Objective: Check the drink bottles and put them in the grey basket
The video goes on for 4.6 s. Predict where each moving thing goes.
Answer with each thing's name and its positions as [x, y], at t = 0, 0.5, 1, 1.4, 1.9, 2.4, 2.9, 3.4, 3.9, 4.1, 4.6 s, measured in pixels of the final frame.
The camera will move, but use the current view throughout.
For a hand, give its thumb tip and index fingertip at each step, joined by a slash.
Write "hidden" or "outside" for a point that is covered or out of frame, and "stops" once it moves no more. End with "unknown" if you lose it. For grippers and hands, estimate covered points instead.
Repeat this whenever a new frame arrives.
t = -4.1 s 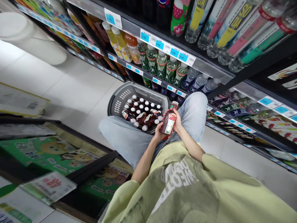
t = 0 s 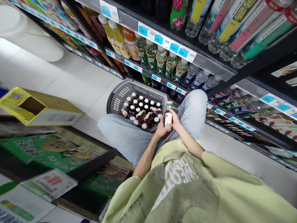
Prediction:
dark red drink bottle with white cap: [168, 118] [168, 118] [168, 118] [168, 118] [167, 117] [168, 123] stops
left hand: [172, 125]/[165, 115] [172, 125]/[165, 115] [172, 125]/[165, 115] [171, 127]/[164, 115] [172, 127]/[169, 120] [173, 134]/[171, 126] [173, 139]/[171, 129] [173, 137]/[170, 127] stops

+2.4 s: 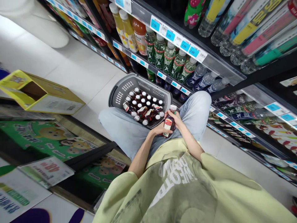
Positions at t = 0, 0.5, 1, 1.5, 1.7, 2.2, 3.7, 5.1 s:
dark red drink bottle with white cap: [169, 121] [169, 123] [169, 123] [169, 123] [169, 123] [169, 123] [165, 104] [164, 102]
left hand: [173, 133]/[172, 125] [173, 138]/[171, 127] [173, 135]/[171, 126] [174, 135]/[171, 127] [173, 135]/[171, 126] [174, 135]/[171, 126] [167, 115]/[162, 105] [173, 127]/[174, 126]
right hand: [167, 110]/[166, 114] [167, 113]/[165, 114] [166, 112]/[165, 113] [166, 112]/[166, 113] [166, 112]/[166, 113] [166, 111]/[166, 113] [165, 99]/[172, 97] [165, 100]/[166, 93]

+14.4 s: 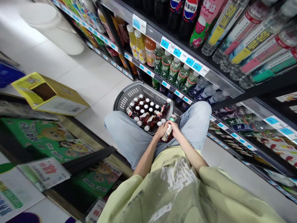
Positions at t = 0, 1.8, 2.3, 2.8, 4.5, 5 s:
dark red drink bottle with white cap: [169, 129] [172, 127] [172, 125] [168, 125] stops
left hand: [168, 122]/[169, 125] [167, 122]/[168, 125] [166, 121]/[168, 127] [163, 119]/[175, 129] unknown

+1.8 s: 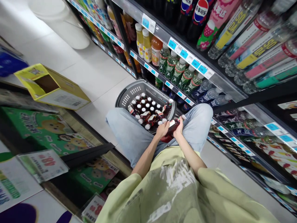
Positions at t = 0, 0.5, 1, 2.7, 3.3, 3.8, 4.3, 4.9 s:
left hand: [169, 122]/[169, 125] [167, 121]/[169, 127] [165, 119]/[175, 129] unknown

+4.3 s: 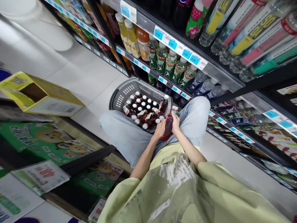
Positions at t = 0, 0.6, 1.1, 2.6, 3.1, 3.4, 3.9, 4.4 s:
dark red drink bottle with white cap: [169, 122] [169, 122] [168, 123] [167, 125] [169, 127] [170, 125] [167, 106] [159, 107]
left hand: [164, 118]/[168, 122] [165, 118]/[168, 120] [163, 116]/[169, 119] [163, 116]/[172, 128] [166, 115]/[171, 124] [162, 115]/[168, 120] [164, 115]/[167, 116] [172, 125]/[171, 126]

